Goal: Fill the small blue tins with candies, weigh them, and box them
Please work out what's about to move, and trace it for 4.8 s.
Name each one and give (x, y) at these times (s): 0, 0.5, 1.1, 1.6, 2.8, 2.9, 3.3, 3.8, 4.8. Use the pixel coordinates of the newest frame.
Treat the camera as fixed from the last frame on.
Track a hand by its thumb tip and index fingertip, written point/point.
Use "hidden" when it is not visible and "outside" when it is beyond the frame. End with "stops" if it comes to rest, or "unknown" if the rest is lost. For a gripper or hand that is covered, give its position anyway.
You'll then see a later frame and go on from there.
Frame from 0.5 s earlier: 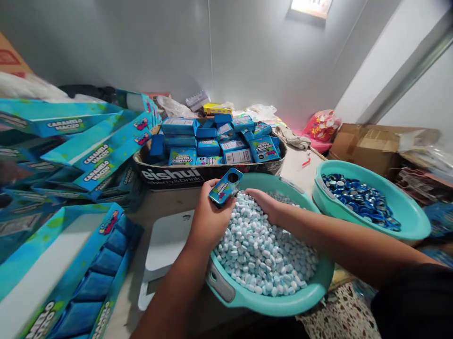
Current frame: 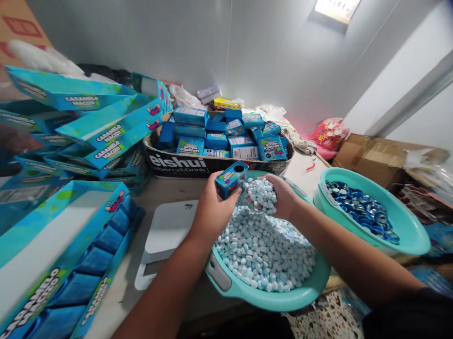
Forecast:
small blue candy tin: (231, 180) (241, 185) (248, 193) stops
handful of white and blue candies: (260, 194) (277, 184) (284, 171) (281, 169) (277, 176) (277, 177) (276, 178) (272, 179) hidden
left hand: (240, 189)/(230, 174) (245, 197)/(241, 178) (247, 202)/(247, 185) (247, 204)/(250, 186) (248, 207)/(255, 189) (247, 207)/(254, 189) (248, 205)/(252, 189) stops
right hand: (259, 180)/(254, 180) (275, 172)/(271, 172) (287, 157)/(282, 152) (288, 156)/(281, 154) (287, 160)/(279, 163) (287, 161)/(280, 164) (283, 164)/(277, 166) (282, 159)/(277, 172) (275, 162)/(266, 173)

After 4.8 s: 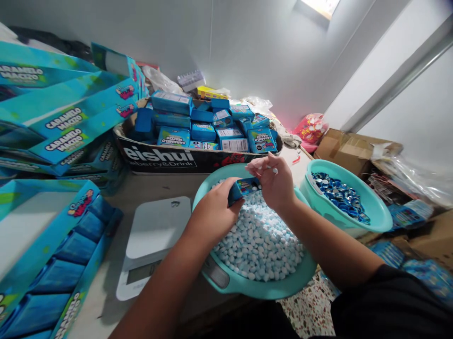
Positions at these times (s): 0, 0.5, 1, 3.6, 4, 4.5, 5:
small blue candy tin: (243, 189) (241, 189) (239, 187) (234, 184) (236, 181) (234, 183) (234, 185)
handful of white and blue candies: hidden hidden hidden hidden hidden (262, 182) (257, 150)
left hand: (241, 198)/(243, 183) (240, 198)/(241, 181) (241, 195)/(238, 181) (231, 194)/(228, 175) (242, 196)/(235, 177) (238, 192)/(234, 178) (235, 193)/(235, 176)
right hand: (268, 153)/(260, 165) (269, 153)/(259, 166) (270, 147)/(243, 172) unknown

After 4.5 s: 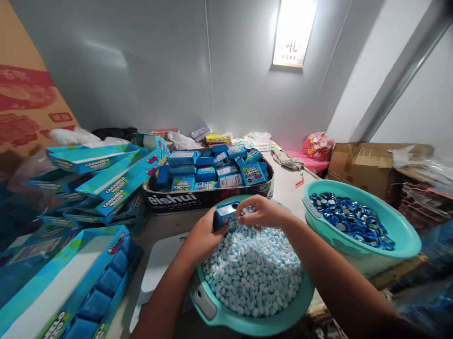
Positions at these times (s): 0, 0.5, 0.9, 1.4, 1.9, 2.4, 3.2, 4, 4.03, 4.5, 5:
handful of white and blue candies: (247, 213) (234, 188) (240, 193) (240, 193) (240, 192) (240, 194) (240, 198) (238, 202) stops
right hand: (238, 223)/(237, 222) (231, 177)/(230, 176) (235, 180)/(237, 178) (236, 181)/(239, 181) (236, 182)/(239, 185) (237, 184)/(239, 186) (236, 188)/(238, 189) (228, 193)/(234, 205) (227, 193)/(234, 205) (231, 191)/(237, 199) (231, 191)/(236, 200)

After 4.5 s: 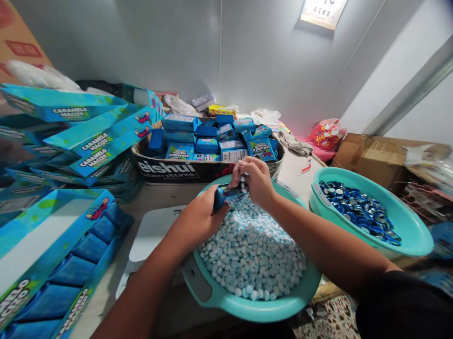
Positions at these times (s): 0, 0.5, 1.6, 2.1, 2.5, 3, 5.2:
small blue candy tin: (228, 197) (229, 196) (226, 191) (223, 190) (212, 187) (189, 182) (162, 223)
handful of white and blue candies: (243, 181) (244, 177) (251, 166) hidden hidden hidden hidden
left hand: (229, 204)/(227, 188) (230, 203)/(226, 190) (228, 201)/(223, 186) (225, 201)/(222, 185) (219, 197)/(215, 179) (192, 193)/(180, 175) (173, 193)/(168, 189)
right hand: (239, 163)/(243, 175) (238, 163)/(242, 175) (241, 158)/(248, 168) (232, 185)/(244, 191) (224, 169)/(229, 181) (216, 173)/(213, 186) (220, 219)/(222, 213)

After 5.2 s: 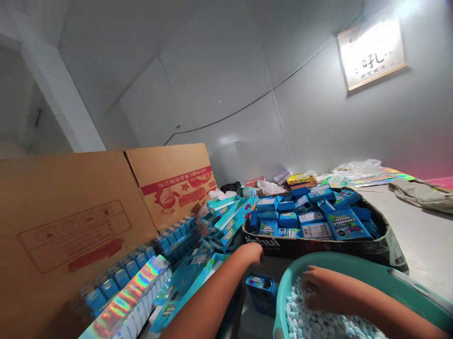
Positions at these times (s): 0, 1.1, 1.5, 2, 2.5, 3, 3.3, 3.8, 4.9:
left hand: (267, 263)/(263, 258) (266, 288)/(262, 271) (238, 273)/(245, 262) (232, 268)/(241, 264) (237, 268)/(246, 265) (250, 270)/(256, 270) (247, 267)/(251, 267) (248, 267)/(251, 265) (251, 272)/(256, 277)
right hand: (312, 307)/(313, 299) (310, 301)/(306, 293) (323, 320)/(320, 313) (326, 309)/(330, 314) (270, 280)/(274, 280) (264, 277)/(256, 274) (301, 312)/(293, 295) (311, 305)/(306, 310) (262, 277)/(257, 276)

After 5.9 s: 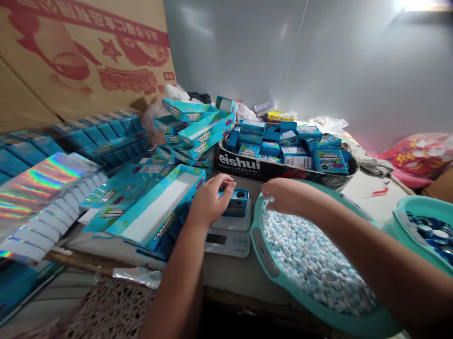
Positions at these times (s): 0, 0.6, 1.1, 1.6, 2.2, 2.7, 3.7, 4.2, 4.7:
small blue candy tin: (236, 202) (236, 202) (236, 202) (236, 202) (236, 202) (236, 202) (236, 202) (236, 202) (245, 190)
left hand: (235, 184)/(233, 182) (229, 182)/(230, 175) (229, 182)/(233, 180) (232, 182)/(235, 177) (231, 182)/(234, 177) (235, 190)/(233, 194) (215, 178)/(210, 161) (214, 178)/(213, 168) (242, 196)/(244, 184)
right hand: (272, 207)/(266, 200) (279, 219)/(273, 217) (277, 209)/(274, 209) (256, 186)/(251, 186) (236, 189)/(232, 189) (251, 181)/(245, 184) (283, 222)/(279, 222) unknown

